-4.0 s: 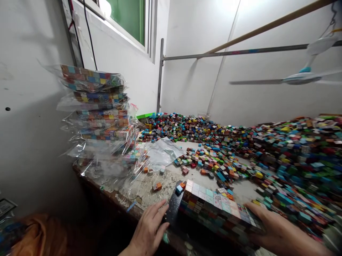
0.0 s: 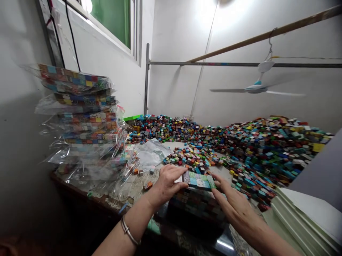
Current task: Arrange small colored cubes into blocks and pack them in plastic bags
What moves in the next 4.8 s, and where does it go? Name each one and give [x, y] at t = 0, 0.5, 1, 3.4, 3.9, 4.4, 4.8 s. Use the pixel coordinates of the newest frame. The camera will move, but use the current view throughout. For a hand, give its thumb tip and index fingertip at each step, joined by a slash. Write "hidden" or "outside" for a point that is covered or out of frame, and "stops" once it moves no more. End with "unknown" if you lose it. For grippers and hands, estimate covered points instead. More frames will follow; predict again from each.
green and pale blue cube cluster: [198, 181] [193, 182] [191, 183] hidden hidden [191, 184] [191, 184]
brown and pink cube cluster: hidden hidden hidden hidden [210, 159] [223, 155] [216, 182]
left hand: [189, 186]/[190, 169] [181, 183]/[184, 170] [178, 193]/[175, 169] unknown
right hand: [215, 187]/[210, 174] [209, 187]/[204, 176] [212, 191]/[205, 181] [205, 154]/[206, 154] [208, 159]/[209, 157] [221, 158]/[221, 155] [221, 191]/[214, 178]

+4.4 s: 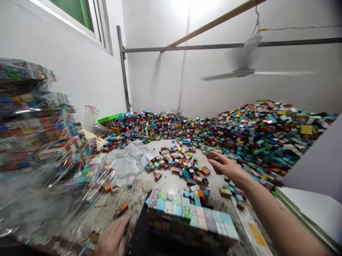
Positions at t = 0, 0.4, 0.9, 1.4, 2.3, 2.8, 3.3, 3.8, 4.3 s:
brown and pink cube cluster: [212, 156] [201, 213] [200, 219] [220, 230] stops
small yellow cube piece: hidden hidden hidden [227, 196] [227, 196] [229, 206] [233, 207] [245, 236] [236, 230]
right hand: [210, 160]/[209, 154] [210, 219]/[200, 195] [211, 228]/[200, 196] [250, 247]/[238, 210] [227, 198]/[227, 194] [226, 201]/[230, 197] [230, 207]/[229, 198] [247, 240]/[233, 212] [239, 254]/[236, 217]

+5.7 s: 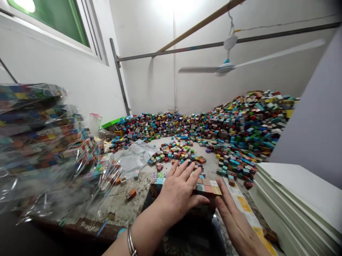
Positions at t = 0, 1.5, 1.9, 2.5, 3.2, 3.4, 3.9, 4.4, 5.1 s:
left hand: [205, 198]/[199, 169] [180, 200]/[182, 175] [187, 198]/[189, 177] [185, 194]/[188, 177] [139, 216]/[138, 198] [140, 216]/[139, 199] [139, 219]/[139, 204] [140, 221]/[140, 206] [140, 221]/[140, 207]

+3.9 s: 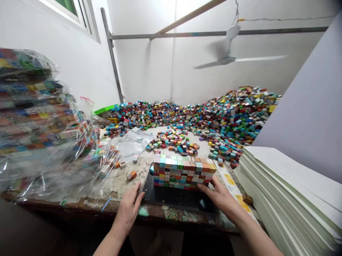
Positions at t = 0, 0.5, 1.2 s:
right hand: [200, 181]/[199, 172] [201, 178]/[200, 167] [202, 173]/[200, 165]

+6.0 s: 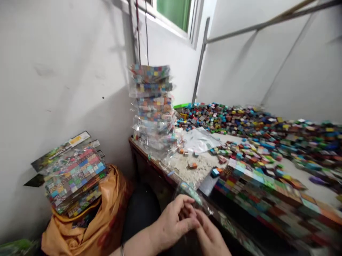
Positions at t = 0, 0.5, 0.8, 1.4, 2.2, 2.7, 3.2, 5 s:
clear plastic bag: [191, 201] [219, 209] [232, 217] [231, 220] [205, 226] [169, 219] [141, 228] hidden
left hand: [201, 229]/[195, 208] outside/[206, 204] outside/[212, 206] outside/[212, 204] [178, 192]/[184, 191] [155, 178]/[156, 183] [117, 201]/[119, 209] unknown

